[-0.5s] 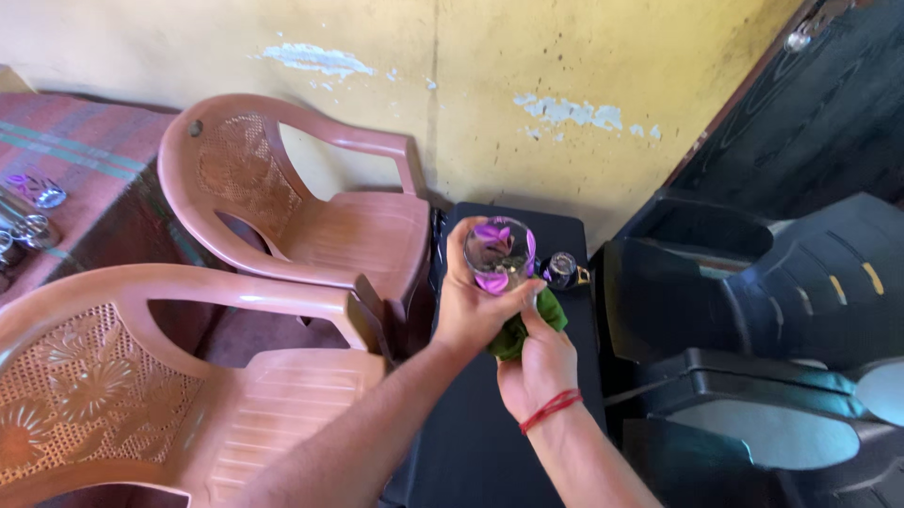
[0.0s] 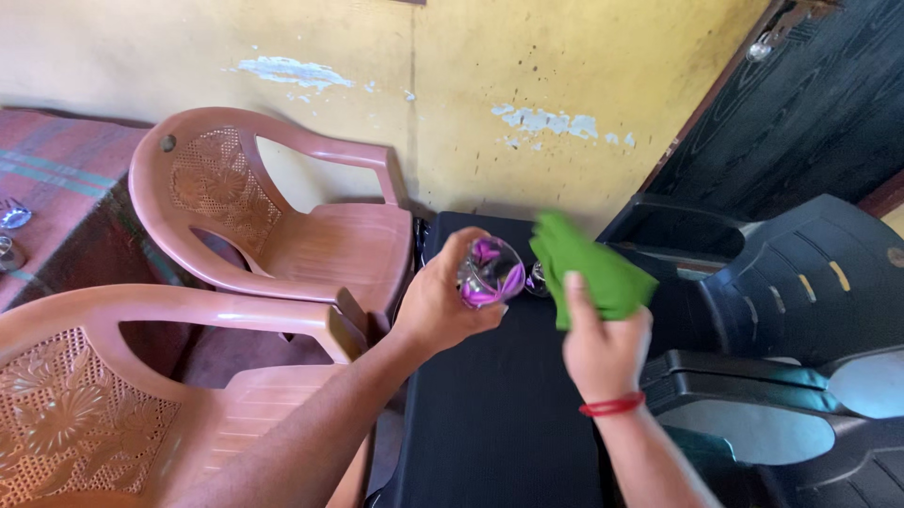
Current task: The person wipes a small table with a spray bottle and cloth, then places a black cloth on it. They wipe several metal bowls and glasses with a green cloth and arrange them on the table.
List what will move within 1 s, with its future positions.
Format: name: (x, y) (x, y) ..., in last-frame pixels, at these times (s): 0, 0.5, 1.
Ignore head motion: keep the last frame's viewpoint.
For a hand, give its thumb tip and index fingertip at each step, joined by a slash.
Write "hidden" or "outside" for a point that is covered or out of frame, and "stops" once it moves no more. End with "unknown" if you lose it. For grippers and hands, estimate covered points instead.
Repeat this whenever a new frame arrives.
drinking glass with purple flower print: (489, 272) (505, 299) (495, 277)
green cloth: (589, 272) (514, 316) (502, 314)
left hand: (498, 307)/(480, 234) (485, 316)/(526, 264) (492, 237)/(485, 220)
right hand: (557, 286)/(552, 266) (480, 331)/(478, 315) (478, 325)/(479, 293)

